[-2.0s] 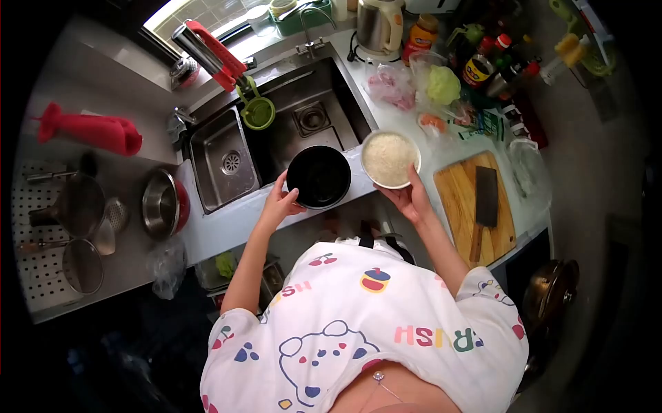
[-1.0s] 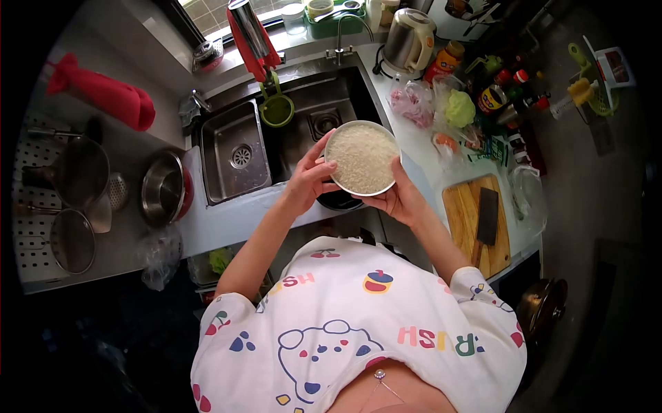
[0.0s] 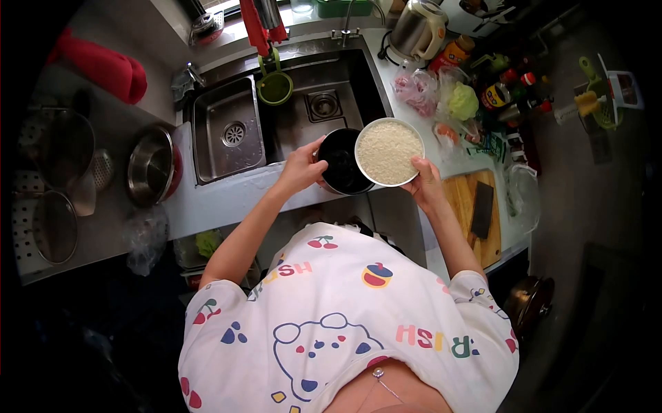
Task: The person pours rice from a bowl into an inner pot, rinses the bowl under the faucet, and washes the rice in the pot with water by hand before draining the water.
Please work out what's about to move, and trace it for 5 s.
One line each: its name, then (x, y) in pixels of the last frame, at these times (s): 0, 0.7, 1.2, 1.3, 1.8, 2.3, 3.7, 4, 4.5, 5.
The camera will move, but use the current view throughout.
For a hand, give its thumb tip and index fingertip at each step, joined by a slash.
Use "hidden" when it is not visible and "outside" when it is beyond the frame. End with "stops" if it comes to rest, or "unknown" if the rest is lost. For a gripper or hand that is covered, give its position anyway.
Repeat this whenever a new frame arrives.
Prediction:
white bowl: (389, 152) (377, 143) (361, 150) (367, 147) (361, 138) (320, 100) (306, 106) (307, 98) (293, 89) (291, 96)
black inner pot: (342, 162) (356, 156) (345, 170) (345, 165) (320, 162) (254, 127) (289, 126) (286, 102) stops
left hand: (323, 164)/(331, 141) (348, 151)/(355, 124) (335, 165)/(333, 138) (328, 169)/(329, 141) (304, 172)/(302, 145) (245, 148)/(240, 125) (286, 134)/(275, 125) (266, 88)/(266, 76) (285, 56)/(287, 54) (291, 74)/(287, 74)
right hand: (414, 157)/(404, 153) (386, 160)/(404, 124) (376, 177)/(376, 140) (374, 174)/(385, 133) (386, 141)/(380, 133) (344, 98)/(328, 102) (320, 100)/(316, 103) (322, 92)/(315, 98) (308, 80)/(303, 85) (306, 81)/(302, 87)

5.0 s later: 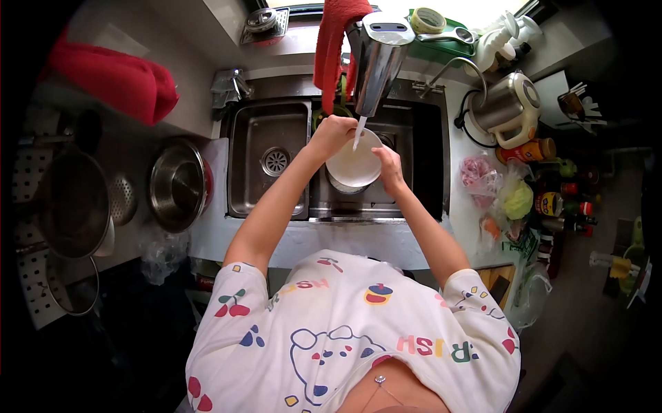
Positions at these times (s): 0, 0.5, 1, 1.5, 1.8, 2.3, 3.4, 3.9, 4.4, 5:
white bowl: (354, 159) (361, 158) (347, 156) (350, 151) (352, 161) (350, 156) (362, 151) (374, 160) (370, 161) (354, 151)
left hand: (360, 132)/(355, 129) (346, 147)/(347, 139) (355, 157)/(356, 149) (375, 163)/(371, 163) (349, 164)/(349, 158) (367, 131)/(364, 139) (373, 188)/(362, 176) (349, 168)/(352, 163) (352, 172)/(348, 172) (375, 170)/(362, 144)
right hand: (376, 148)/(368, 150) (377, 150)/(368, 153) (370, 149)/(362, 151) (374, 146)/(366, 148) (373, 150)/(364, 152) (374, 147)/(363, 149) (386, 147)/(373, 146) (384, 163)/(391, 150) (374, 182)/(382, 155) (375, 151)/(367, 145)

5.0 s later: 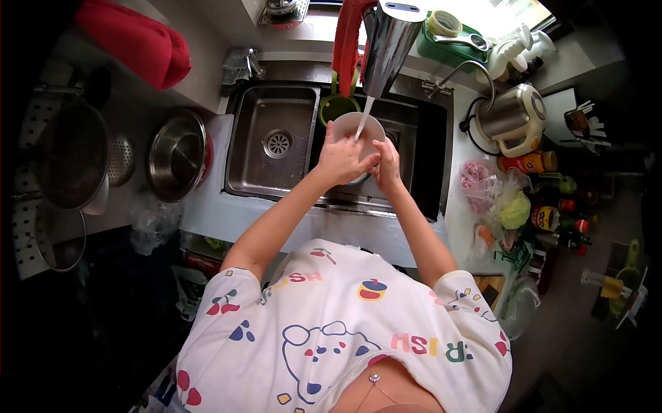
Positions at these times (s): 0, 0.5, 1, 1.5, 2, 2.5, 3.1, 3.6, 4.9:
white bowl: (357, 139) (361, 142) (364, 144) (360, 146) (361, 150) (356, 143) (372, 151) (377, 150) (350, 147)
left hand: (376, 160)/(366, 133) (359, 164)/(350, 145) (360, 181)/(352, 169) (355, 181)/(351, 158) (353, 174)/(343, 158) (375, 168)/(374, 159) (348, 146)/(351, 139) (350, 158)/(355, 150) (333, 156)/(332, 133)
right hand: (378, 141)/(371, 135) (381, 140)/(375, 135) (387, 139)/(377, 138) (381, 142)/(371, 142) (382, 144)/(373, 145) (380, 141)/(369, 141) (390, 150)/(391, 142) (377, 175)/(391, 148) (333, 169)/(336, 166)

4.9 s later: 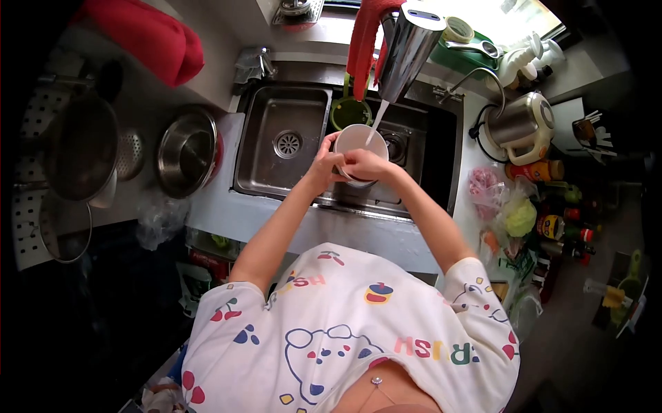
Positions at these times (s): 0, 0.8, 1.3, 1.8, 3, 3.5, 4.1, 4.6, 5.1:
white bowl: (361, 150) (366, 155) (382, 160) (383, 155) (273, 150) (242, 158) (227, 212) (217, 215) (217, 215)
black inner pot: (358, 184) (358, 184) (358, 184) (358, 184) (358, 184) (358, 184) (358, 184) (358, 184) (354, 146)
left hand: (344, 158)/(344, 135) (348, 163)/(355, 143) (345, 167)/(346, 162) (371, 167)/(372, 159) (267, 167)/(259, 130) (247, 181)/(226, 149) (224, 230)/(224, 217) (206, 234)/(200, 234) (349, 176)/(336, 154)
right hand: (343, 171)/(346, 168) (385, 152)/(383, 145) (377, 173)/(402, 146) (399, 159)/(406, 150) (404, 114)/(396, 111) (393, 143)/(388, 140) (381, 145)/(377, 144) (362, 166)/(365, 149) (355, 174)/(354, 155)

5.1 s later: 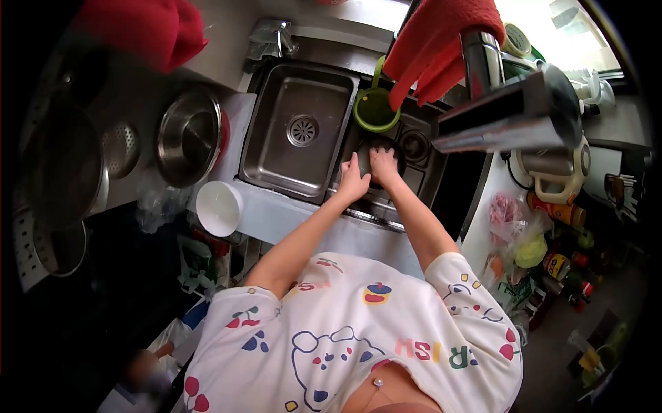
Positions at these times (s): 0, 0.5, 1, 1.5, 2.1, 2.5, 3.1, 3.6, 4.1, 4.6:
right hand: (372, 172)/(373, 151) (376, 162)/(374, 152) (376, 157)/(374, 152) (369, 173)/(366, 165) (375, 162)/(374, 158) (373, 162)/(378, 148) (376, 172)/(378, 162) (378, 163)/(379, 161) (365, 171)/(364, 156) (371, 169)/(372, 166)

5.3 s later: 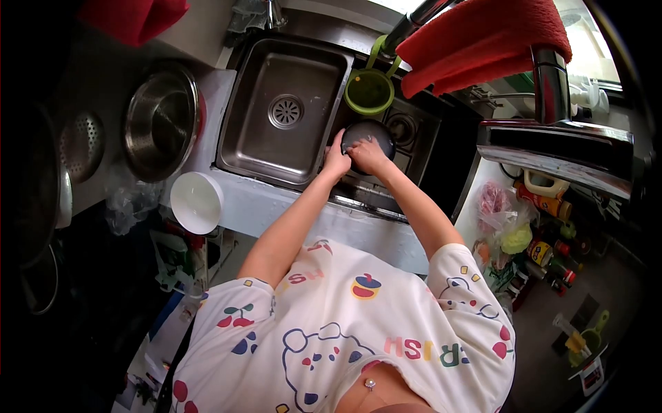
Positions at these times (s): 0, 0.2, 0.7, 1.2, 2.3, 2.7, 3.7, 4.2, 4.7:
right hand: (354, 157)/(351, 154) (357, 157)/(356, 157) (360, 145)/(357, 137) (358, 162)/(373, 144) (351, 145)/(360, 127) (353, 155)/(354, 148) (365, 131)/(367, 131) (357, 157)/(368, 138) (363, 151)/(365, 149)

